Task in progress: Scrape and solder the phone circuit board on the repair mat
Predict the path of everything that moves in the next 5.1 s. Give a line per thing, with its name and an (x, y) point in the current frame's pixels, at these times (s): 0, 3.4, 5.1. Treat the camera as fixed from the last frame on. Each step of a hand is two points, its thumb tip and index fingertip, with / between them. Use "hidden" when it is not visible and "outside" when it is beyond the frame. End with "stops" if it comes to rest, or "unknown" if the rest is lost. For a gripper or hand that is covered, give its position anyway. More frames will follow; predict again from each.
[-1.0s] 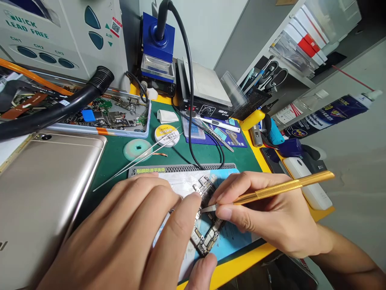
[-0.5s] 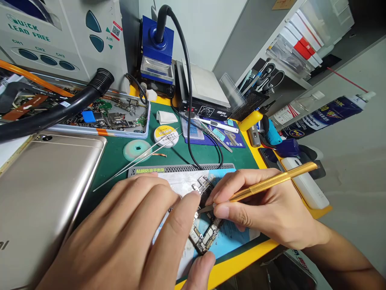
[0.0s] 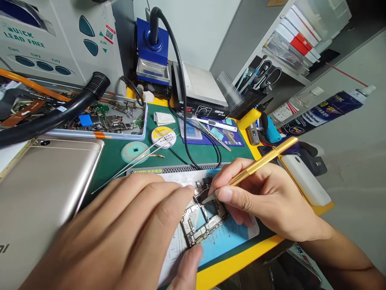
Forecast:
gold-handled craft knife: (252, 168) (236, 165) (229, 164)
right hand: (201, 216)/(217, 191) (186, 211)/(209, 193) (182, 223)/(206, 198)

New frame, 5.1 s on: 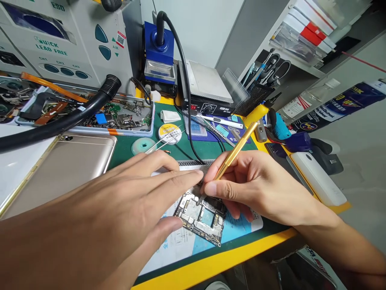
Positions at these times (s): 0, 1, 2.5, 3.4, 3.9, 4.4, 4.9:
gold-handled craft knife: (232, 157) (247, 152) (275, 186) (270, 177) (266, 175) (246, 158) (240, 155)
right hand: (186, 209)/(209, 189) (209, 193)/(219, 175) (204, 218)/(227, 206) (203, 215)/(222, 197) (203, 214)/(223, 197) (195, 200)/(222, 176) (193, 199)/(215, 175)

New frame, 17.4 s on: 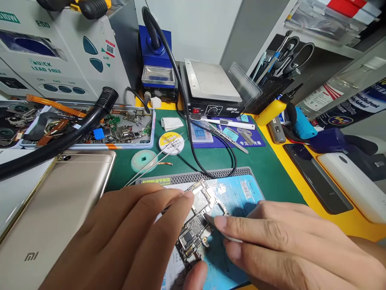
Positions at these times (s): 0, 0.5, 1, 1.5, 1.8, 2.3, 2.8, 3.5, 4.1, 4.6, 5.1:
right hand: (253, 282)/(217, 254) (258, 281)/(212, 250) (248, 282)/(212, 253) (252, 289)/(216, 255) (246, 280)/(215, 251) (245, 279)/(214, 248) (246, 275)/(220, 249) (253, 286)/(220, 251) (155, 263)/(175, 215) (174, 261)/(190, 218) (164, 253)/(181, 210)

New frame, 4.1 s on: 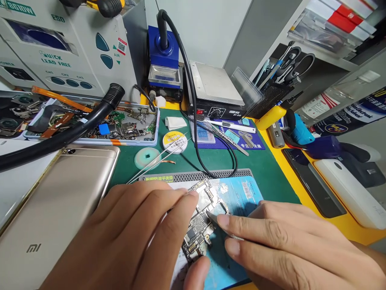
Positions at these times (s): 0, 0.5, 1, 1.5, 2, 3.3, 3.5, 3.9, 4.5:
phone circuit board: (200, 219) (200, 219) (199, 219) (200, 219) (200, 220) (206, 227) (206, 227) (205, 226) (206, 230)
gold-handled craft knife: (213, 217) (216, 218) (214, 215) (213, 216) (318, 238) (234, 241) stops
left hand: (189, 232)/(200, 201) (190, 235)/(201, 201) (183, 233)/(198, 202) (188, 228)/(201, 199) (192, 248)/(193, 198) (190, 237)/(200, 203) (189, 237)/(199, 205) (185, 233)/(197, 204) (194, 240)/(198, 203)
right hand: (161, 257)/(179, 212) (179, 256)/(193, 215) (170, 248)/(186, 207) (175, 237)/(182, 197) (241, 209)/(232, 215) (206, 251)/(202, 238) (227, 262)/(212, 252) (228, 266)/(209, 255) (246, 270)/(227, 254)

